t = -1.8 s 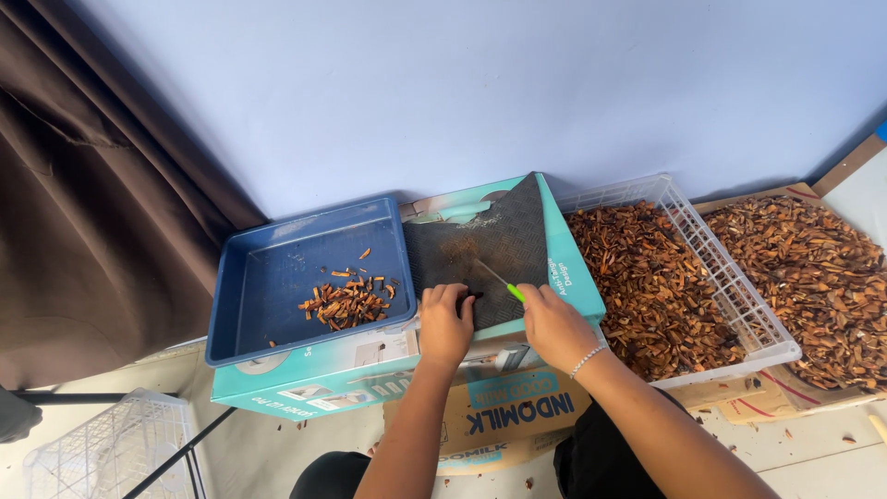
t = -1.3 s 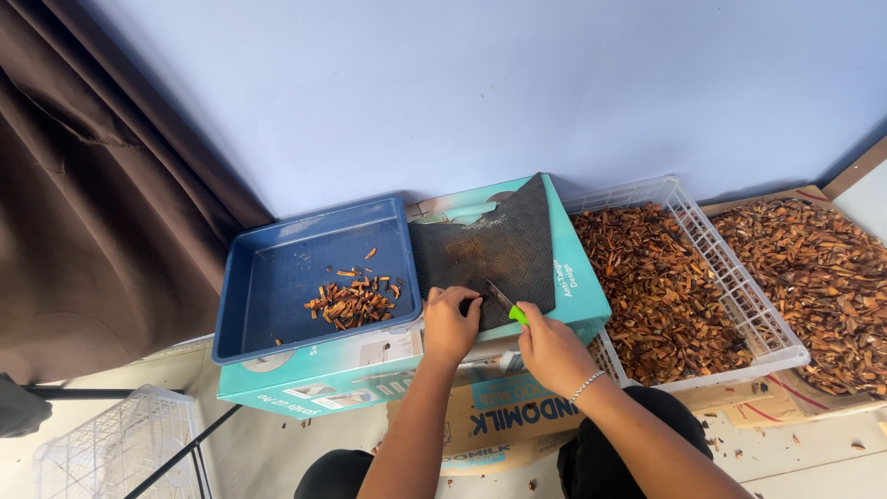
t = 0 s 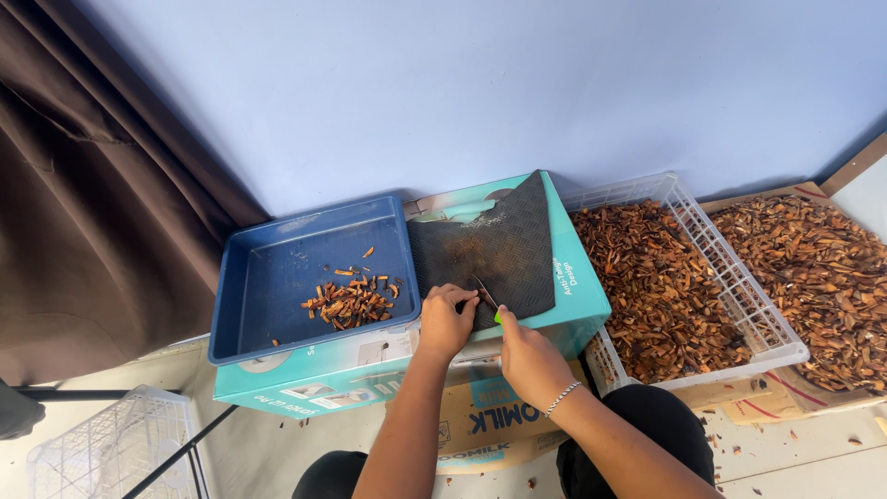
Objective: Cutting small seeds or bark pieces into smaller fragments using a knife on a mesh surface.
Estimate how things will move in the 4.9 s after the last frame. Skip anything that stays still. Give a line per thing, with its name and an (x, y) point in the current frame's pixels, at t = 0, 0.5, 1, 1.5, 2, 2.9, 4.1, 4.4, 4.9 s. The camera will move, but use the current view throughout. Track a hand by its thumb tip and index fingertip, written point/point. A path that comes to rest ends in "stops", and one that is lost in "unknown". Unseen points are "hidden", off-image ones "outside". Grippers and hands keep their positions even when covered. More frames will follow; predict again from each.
green-handled knife: (498, 312) (497, 313) (496, 314) (488, 307) (487, 315) (518, 276) stops
left hand: (474, 302)/(474, 296) (474, 304)/(475, 299) (472, 304)/(473, 299) (472, 303)/(472, 302) (471, 307)/(471, 300) (473, 304)/(473, 301) (361, 297)/(367, 295) (372, 312)/(365, 305) (370, 308)/(365, 293)
right hand: (509, 337)/(501, 311) (506, 346)/(502, 314) (509, 338)/(501, 312) (501, 332)/(491, 309) (499, 345)/(488, 320) (530, 289)/(531, 276) (574, 262)/(568, 258) (656, 265)/(650, 266) (619, 344)/(615, 310)

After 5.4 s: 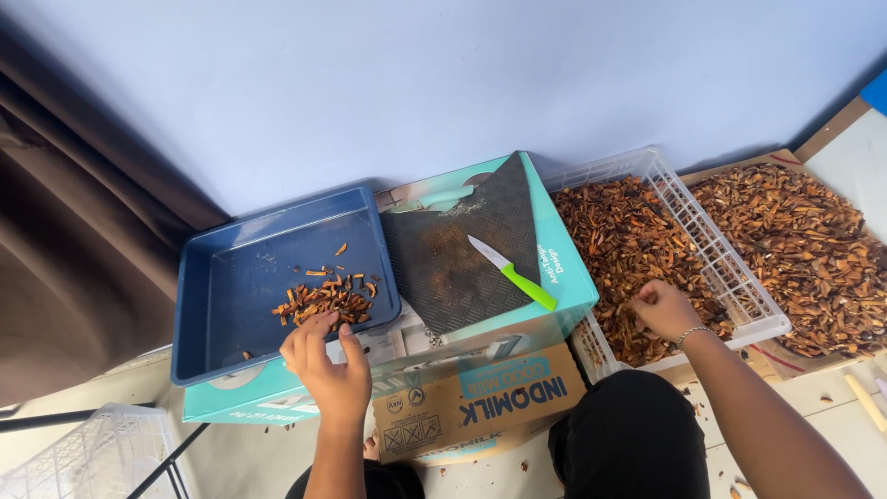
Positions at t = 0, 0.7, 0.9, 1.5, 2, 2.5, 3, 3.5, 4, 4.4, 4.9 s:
green-handled knife: (510, 270) (510, 270) (510, 270) (510, 270) (516, 268) (512, 270) (512, 271) (518, 268) (522, 261) (521, 264) (500, 304)
small brown bark piece: hidden (646, 308) (637, 278) hidden hidden hidden hidden (463, 295) stops
left hand: (344, 330)/(337, 317) (358, 343)/(352, 323) (406, 351)/(408, 334) (469, 305)/(469, 293) (518, 384)/(517, 380) (524, 404)/(531, 383) (538, 404)/(547, 391) (465, 303)/(462, 292) (461, 304)/(463, 294) stops
right hand: (634, 303)/(640, 309) (651, 310)/(651, 309) (638, 283)/(638, 275) (510, 285)/(503, 282) (521, 289)/(528, 264) (523, 285)/(529, 275) (521, 289)/(524, 275) (531, 280)/(528, 282) (542, 274)/(535, 282) (536, 278)/(533, 274) (519, 327)/(500, 298)

